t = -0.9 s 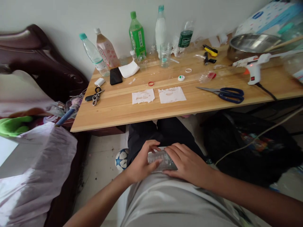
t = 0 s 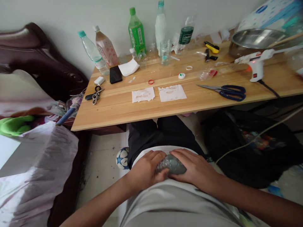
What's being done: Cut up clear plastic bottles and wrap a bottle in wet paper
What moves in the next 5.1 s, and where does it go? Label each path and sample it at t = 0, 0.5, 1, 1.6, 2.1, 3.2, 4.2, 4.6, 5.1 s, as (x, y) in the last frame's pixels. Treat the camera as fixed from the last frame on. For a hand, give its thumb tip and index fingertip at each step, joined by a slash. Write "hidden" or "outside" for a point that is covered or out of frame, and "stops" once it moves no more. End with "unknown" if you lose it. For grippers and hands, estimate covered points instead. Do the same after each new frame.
clear cut plastic bottle with teal cap: (169, 165) (171, 166) (174, 165) (173, 167) (172, 165) (168, 181) (170, 187) (169, 180) (171, 141)
left hand: (168, 172)/(169, 160) (168, 172)/(170, 162) (167, 170)/(167, 159) (167, 163)/(168, 153) (168, 168)/(168, 159) (167, 172)/(172, 166) (165, 179)/(169, 179) (166, 169)/(167, 170) (154, 144)/(162, 138)
right hand: (173, 173)/(170, 156) (173, 172)/(170, 155) (174, 172)/(170, 156) (171, 176)/(169, 156) (172, 171)/(168, 158) (170, 195)/(169, 164) (171, 202)/(169, 169) (168, 194)/(169, 164) (174, 152)/(167, 142)

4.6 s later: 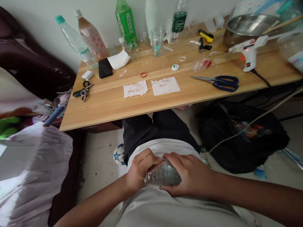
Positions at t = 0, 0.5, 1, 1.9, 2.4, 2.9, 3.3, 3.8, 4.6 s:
clear cut plastic bottle with teal cap: (163, 175) (164, 136) (156, 129) (168, 154) (169, 156) (169, 157) (170, 158) (170, 156) (152, 94)
left hand: (160, 164)/(160, 165) (146, 140)/(155, 133) (156, 141)/(151, 128) (170, 169)/(164, 145) (168, 168)/(167, 148) (170, 171)/(166, 145) (171, 171)/(166, 149) (168, 170)/(167, 147) (147, 110)/(148, 87)
right hand: (163, 187)/(164, 159) (167, 147)/(161, 137) (169, 135)/(169, 123) (164, 158)/(164, 162) (166, 159)/(171, 169) (166, 163)/(164, 167) (167, 165)/(173, 175) (167, 169)/(165, 176) (141, 95)/(142, 107)

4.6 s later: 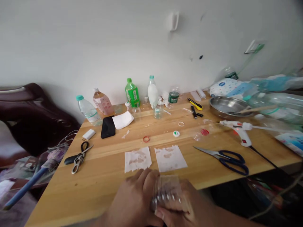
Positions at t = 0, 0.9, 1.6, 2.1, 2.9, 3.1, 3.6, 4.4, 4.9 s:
clear cut plastic bottle with teal cap: (167, 193) (153, 125) (153, 127) (154, 128) (150, 121) (147, 117) (147, 115) (152, 126) (152, 127)
left hand: (160, 212)/(160, 178) (153, 135)/(150, 118) (152, 135)/(150, 123) (153, 138)/(150, 125) (146, 131)/(146, 112) (142, 126)/(141, 111) (138, 111)/(138, 126) (152, 136)/(151, 119) (152, 136)/(152, 120)
right hand: (157, 212)/(157, 224) (151, 124)/(150, 133) (149, 125)/(149, 136) (150, 126)/(159, 135) (149, 128)/(146, 126) (151, 125)/(147, 122) (153, 119)/(160, 103) (155, 119)/(153, 118) (154, 120)/(153, 119)

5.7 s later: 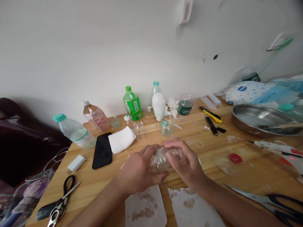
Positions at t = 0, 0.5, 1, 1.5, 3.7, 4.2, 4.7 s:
clear cut plastic bottle with teal cap: (162, 160) (165, 162) (166, 164) (158, 149) (102, 158) stops
left hand: (164, 173)/(160, 147) (165, 179)/(163, 151) (168, 181)/(165, 151) (160, 169)/(156, 138) (115, 170)/(108, 158) (116, 170)/(107, 164) (115, 220)/(109, 202)
right hand: (169, 155)/(167, 147) (170, 157)/(167, 151) (169, 164)/(167, 156) (172, 152)/(174, 133) unknown

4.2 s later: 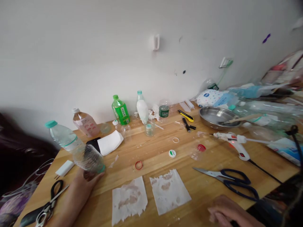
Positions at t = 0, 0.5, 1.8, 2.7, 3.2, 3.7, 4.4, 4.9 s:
clear cut plastic bottle with teal cap: (90, 159) (90, 160) (90, 160) (90, 160) (90, 160) (90, 160) (93, 194) (91, 199)
black marker pen: (186, 124) (186, 124) (186, 124) (186, 124) (186, 124) (188, 122) (117, 207) (120, 215)
left hand: (104, 170)/(95, 166) (102, 211)/(97, 200) (91, 205)/(93, 221) (82, 201)/(89, 204) (80, 204)/(85, 218) (86, 178)/(64, 173) (70, 195)/(94, 172) (68, 198)/(95, 173)
right hand: (208, 209)/(203, 210) (193, 184)/(186, 182) (188, 200)/(185, 210) (192, 202)/(186, 207) (192, 130)/(193, 129) (187, 117)/(189, 115) (114, 214)/(106, 216) (116, 215)/(108, 218)

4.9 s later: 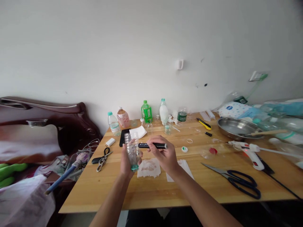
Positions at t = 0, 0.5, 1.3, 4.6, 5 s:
clear cut plastic bottle with teal cap: (132, 151) (127, 151) (122, 142) (123, 139) (124, 141)
black marker pen: (152, 146) (162, 146) (192, 126) stops
left hand: (125, 143)/(134, 140) (120, 144)/(132, 139) (128, 147)/(120, 139) (126, 142)/(114, 135) (131, 145)/(123, 139)
right hand: (151, 144)/(149, 144) (162, 146)/(160, 144) (189, 126)/(192, 125) (179, 180)/(175, 184) (178, 181)/(174, 185)

